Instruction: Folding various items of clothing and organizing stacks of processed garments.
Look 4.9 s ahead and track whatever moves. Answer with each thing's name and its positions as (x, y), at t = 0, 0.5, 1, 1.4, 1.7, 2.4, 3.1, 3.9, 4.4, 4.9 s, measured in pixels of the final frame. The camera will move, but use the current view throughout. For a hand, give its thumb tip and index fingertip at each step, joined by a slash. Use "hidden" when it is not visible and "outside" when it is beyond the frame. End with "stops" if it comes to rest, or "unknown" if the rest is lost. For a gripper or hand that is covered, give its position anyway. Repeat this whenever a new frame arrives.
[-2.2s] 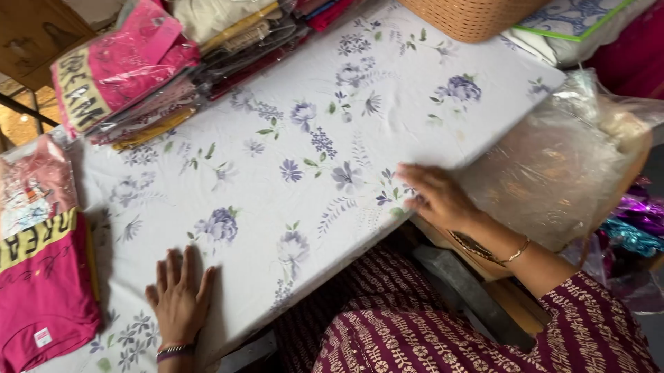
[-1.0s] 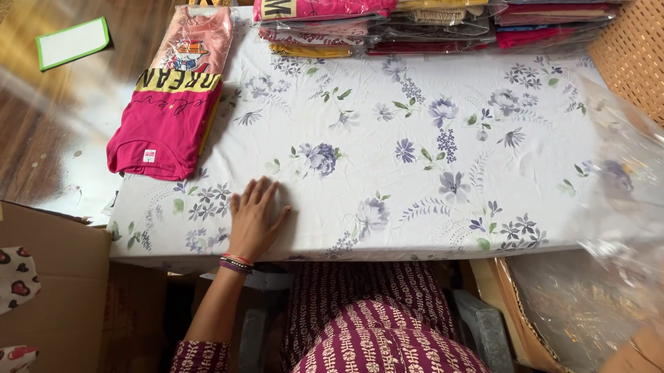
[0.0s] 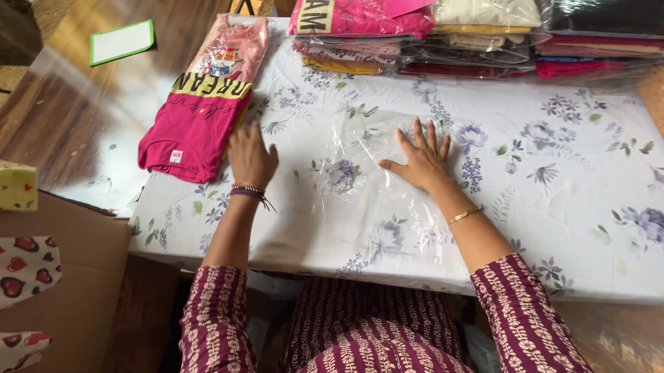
pink DREAM T-shirt and yellow shorts set: (195, 127) (192, 129) (194, 114) (342, 106) (369, 146) (387, 149) (416, 147) (418, 149) (418, 146) (462, 123)
clear plastic garment bag: (379, 186) (384, 154) (429, 145) (428, 211) (428, 211) (428, 211) (368, 171) (382, 165) (391, 171) (419, 177)
left hand: (276, 150)/(258, 126) (228, 111)/(221, 103) (220, 102)/(226, 93) (325, 108)/(343, 61) (341, 126)/(341, 103) (413, 184)/(404, 160) (345, 192)/(344, 185) (367, 202)/(357, 172) (379, 235)/(382, 208) (400, 238)/(401, 215)
right hand: (378, 165)/(396, 131) (374, 165)/(380, 147) (372, 171)/(372, 155) (384, 166)/(383, 129) (425, 122)/(397, 124) (391, 136)/(387, 143) (421, 128)/(413, 121) (422, 130)/(415, 118) (424, 126)/(416, 116) (477, 104)/(464, 90)

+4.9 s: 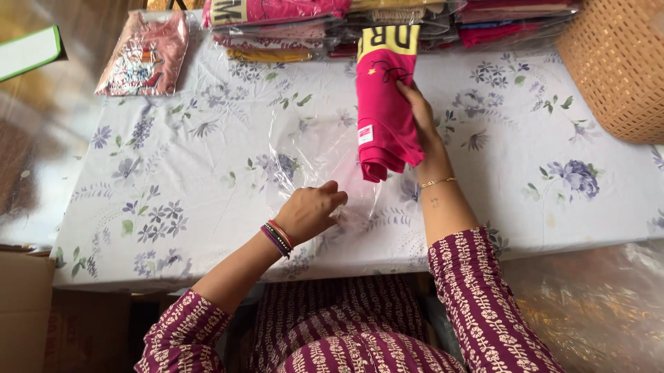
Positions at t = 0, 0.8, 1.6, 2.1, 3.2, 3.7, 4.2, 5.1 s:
pink DREAM T-shirt and yellow shorts set: (387, 102) (460, 86) (346, 145) (343, 183) (318, 171) (396, 124) (360, 158) (362, 155)
clear plastic garment bag: (324, 166) (315, 134) (249, 181) (219, 133) (304, 133) (382, 87) (364, 141) (364, 141)
left hand: (343, 223)/(342, 201) (260, 110)/(256, 114) (244, 164)/(250, 149) (293, 163)/(289, 153) (383, 141)/(380, 133) (406, 207)/(393, 137) (355, 263)/(361, 231) (298, 118)/(288, 106)
right hand: (400, 80)/(388, 67) (475, 74)/(467, 39) (341, 126)/(339, 101) (335, 167)/(322, 142) (321, 155)/(327, 130) (365, 128)/(362, 108) (362, 134)/(362, 119) (366, 144)/(349, 131)

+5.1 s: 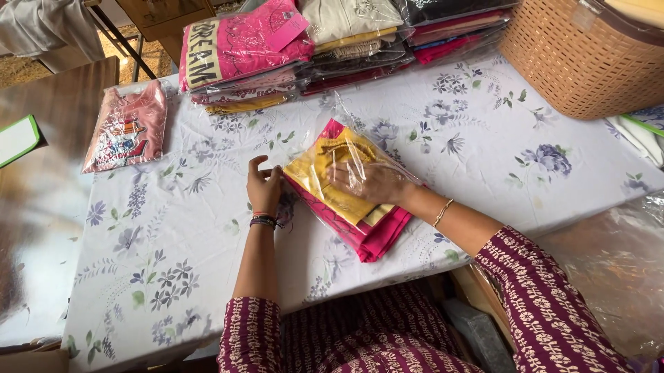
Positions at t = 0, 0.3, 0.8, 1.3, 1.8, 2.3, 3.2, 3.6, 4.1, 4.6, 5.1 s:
pink DREAM T-shirt and yellow shorts set: (348, 190) (353, 188) (358, 188) (336, 169) (332, 172) (332, 172) (333, 170) (325, 176) (295, 171) (306, 193) (299, 176)
clear plastic garment bag: (348, 178) (352, 180) (359, 182) (343, 169) (340, 176) (344, 171) (333, 170) (325, 176) (294, 171) (305, 193) (301, 176)
left hand: (277, 167)/(266, 158) (277, 164)/(269, 157) (281, 165)/(266, 150) (300, 165)/(274, 146) (331, 243)/(341, 216) (320, 258)/(328, 237) (300, 215)/(293, 205) (277, 214)/(271, 205) (261, 214)/(251, 204) (237, 138)/(227, 134) (233, 167)/(226, 155)
right hand: (350, 180)/(331, 171) (344, 168)/(342, 137) (360, 224)/(343, 192) (343, 213)/(322, 184) (448, 165)/(435, 157) (409, 206)/(390, 190) (393, 183)/(390, 177) (387, 209)/(368, 192) (339, 161)/(338, 145) (347, 118)/(341, 109) (282, 91)/(273, 103)

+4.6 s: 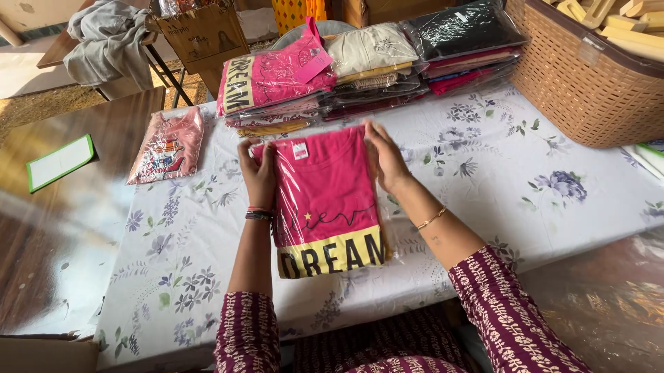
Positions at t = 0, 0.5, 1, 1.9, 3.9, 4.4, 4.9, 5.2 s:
pink DREAM T-shirt and yellow shorts set: (326, 202) (320, 182) (355, 39) (363, 49) stops
clear plastic garment bag: (326, 202) (322, 183) (358, 39) (363, 49) stops
black cargo pants: hidden hidden hidden hidden outside outside outside (306, 218)
left hand: (268, 147)/(260, 144) (262, 175)/(257, 164) (274, 163)/(261, 152) (278, 165)/(261, 152) unknown
right hand: (365, 131)/(361, 124) (310, 105)/(301, 117) (401, 29)/(392, 33) (376, 57)/(378, 24) (399, 245)/(387, 225) (402, 246)/(390, 226) (383, 234)/(370, 221) (388, 225)/(387, 200)

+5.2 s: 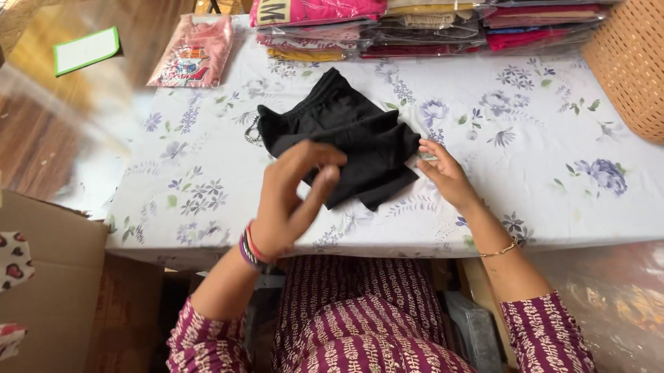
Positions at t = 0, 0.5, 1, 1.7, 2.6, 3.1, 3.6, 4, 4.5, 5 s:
black cargo pants: (342, 137) (342, 137) (347, 127) (370, 169) (379, 174) (354, 147) (362, 155) (352, 148) (342, 153) (353, 138)
left hand: (338, 179)/(340, 162) (404, 324)/(408, 279) (293, 177)/(267, 120) (284, 116)/(279, 108) (329, 172)/(328, 144) (293, 125)/(292, 88) (225, 140)/(224, 116) (213, 132)/(209, 102) (212, 146)/(204, 120) (336, 135)/(330, 112)
right hand: (415, 161)/(418, 139) (386, 187)/(386, 159) (401, 141)/(402, 138) (482, 98)/(479, 82) (355, 250)/(341, 246) (472, 138)/(465, 133) (589, 123)/(566, 122) (534, 150)/(549, 113) (525, 132)/(539, 112) (532, 113)/(545, 123)

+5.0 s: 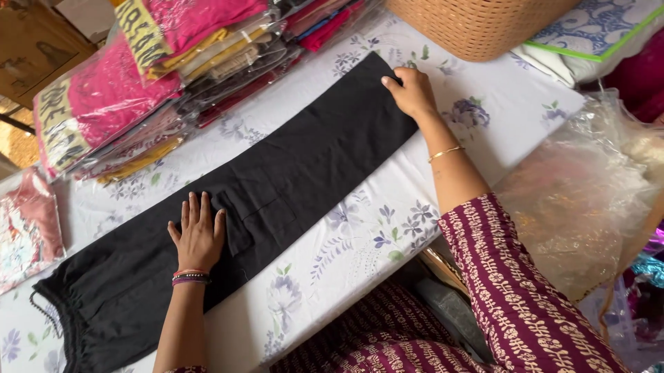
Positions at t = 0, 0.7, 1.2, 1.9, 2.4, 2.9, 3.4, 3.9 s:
black cargo pants: (239, 207) (229, 218) (231, 211) (203, 247) (192, 244) (185, 255) (185, 247) (185, 247)
left hand: (223, 213)/(203, 192) (300, 157)/(275, 134) (329, 143)/(310, 120) (177, 204)/(203, 190) (206, 213)/(165, 189) (213, 209)/(184, 197) (186, 219)/(172, 207) (195, 210)/(159, 186)
right hand: (383, 82)/(399, 83) (379, 79)/(396, 86) (381, 69)/(378, 75) (252, 133)/(242, 120) (261, 189)/(256, 158) (262, 166)/(261, 137) (262, 182)/(257, 146) (259, 199)/(255, 163)

